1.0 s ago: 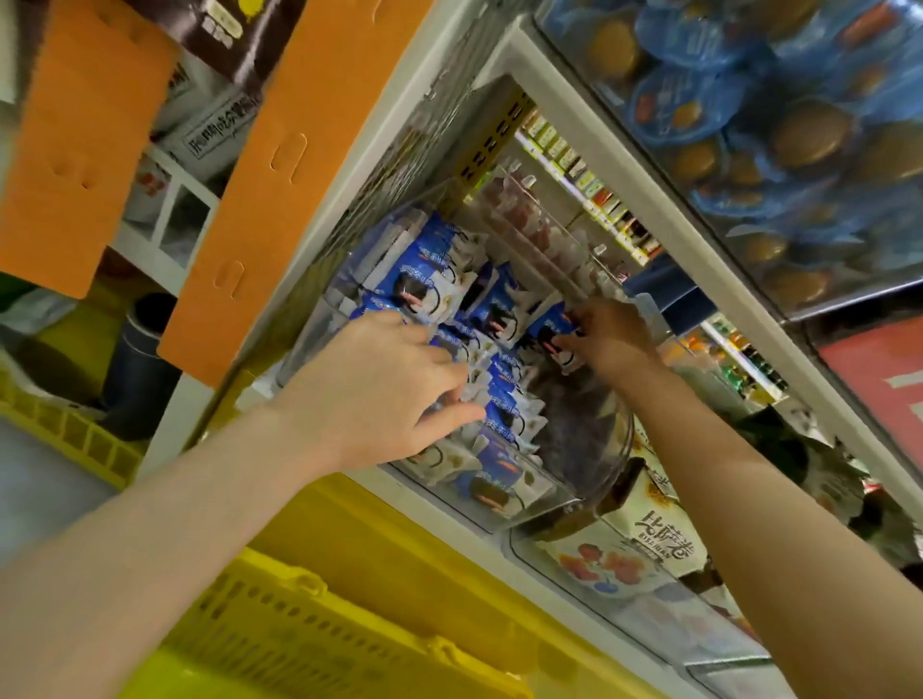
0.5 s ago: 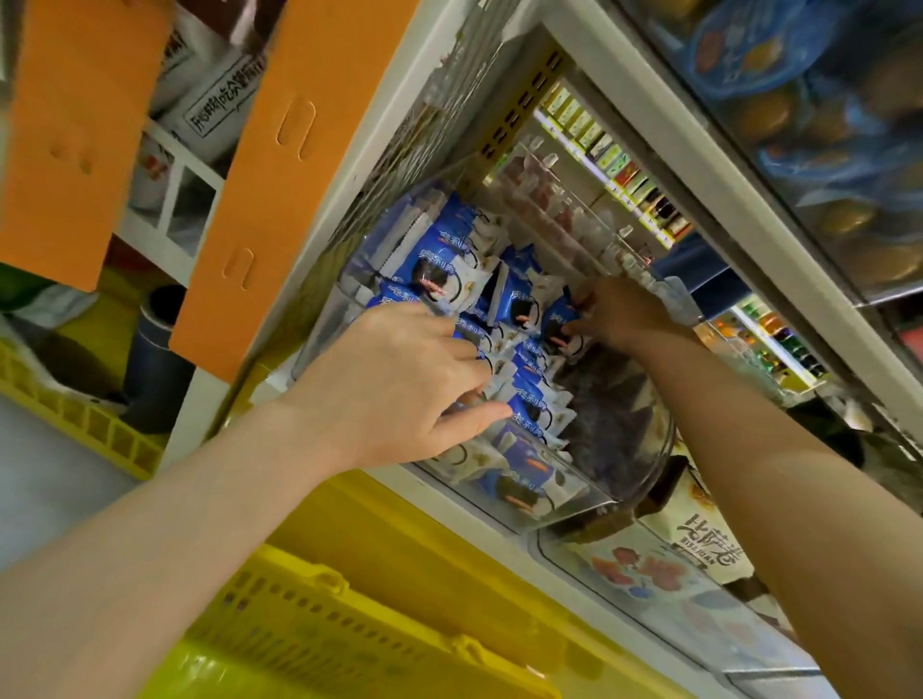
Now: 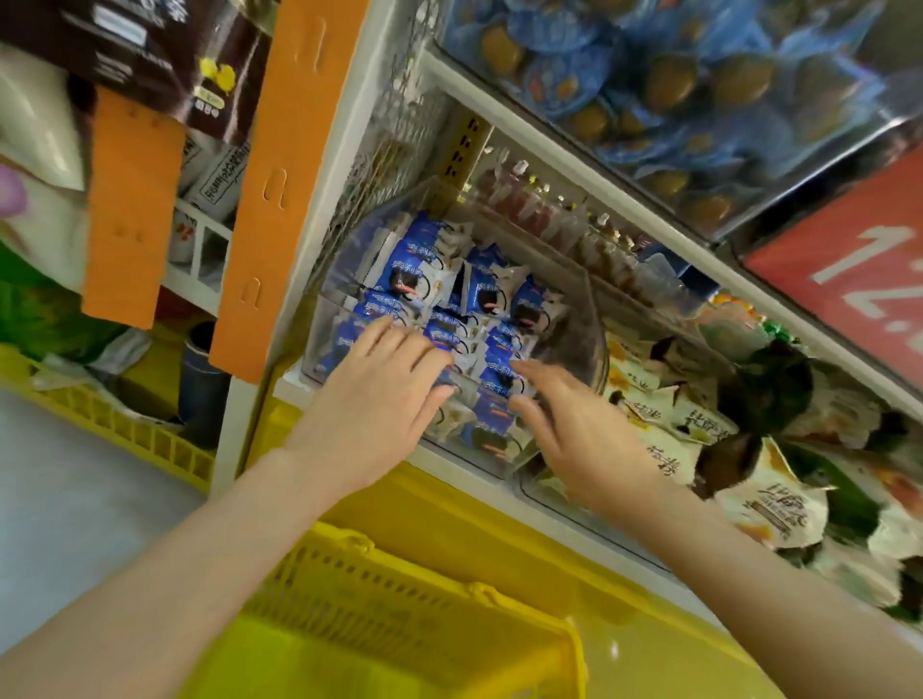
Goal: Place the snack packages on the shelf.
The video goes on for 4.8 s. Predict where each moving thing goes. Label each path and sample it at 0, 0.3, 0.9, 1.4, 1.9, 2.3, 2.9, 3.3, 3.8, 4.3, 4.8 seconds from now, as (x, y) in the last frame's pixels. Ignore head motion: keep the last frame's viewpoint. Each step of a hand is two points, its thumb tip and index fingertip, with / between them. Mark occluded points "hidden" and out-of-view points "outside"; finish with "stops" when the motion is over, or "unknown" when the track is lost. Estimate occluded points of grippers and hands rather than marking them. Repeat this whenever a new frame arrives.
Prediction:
blue and white cookie packet: hidden hidden outside outside (383, 658) (450, 445) (444, 273) (430, 296) (422, 296) (413, 296) hidden
blue and white cookie packet: hidden hidden hidden outside (456, 677) (542, 513) (522, 276) (474, 305) (476, 310) (476, 310) hidden
left hand: (449, 382)/(441, 368) (446, 457)/(451, 425) outside outside (387, 666)/(378, 640) (445, 448)/(452, 420) (443, 277)/(444, 250) (418, 284)/(439, 261) (449, 285)/(453, 267) (272, 568)/(269, 537) (259, 622)/(260, 589)
right hand: (508, 394)/(504, 358) (528, 496)/(527, 453) outside outside (453, 677)/(453, 659) (528, 515)/(545, 469) (513, 276)/(553, 274) (485, 303)/(494, 321) (498, 318)/(507, 296) outside/(427, 684) outside

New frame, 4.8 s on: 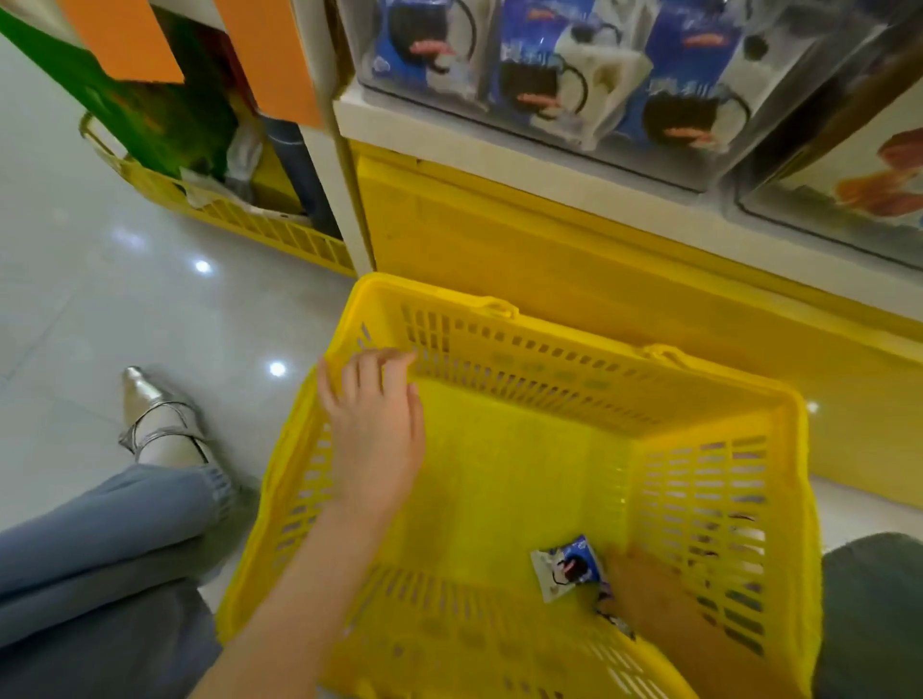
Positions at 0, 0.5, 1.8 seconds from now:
blue and white cookie packet: (567, 566) (562, 572) outside
blue and white cookie packet: (611, 607) (613, 594) outside
left hand: (410, 385)/(407, 357) (554, 579)/(552, 538) outside
right hand: (598, 580)/(599, 549) (611, 604)/(616, 584) outside

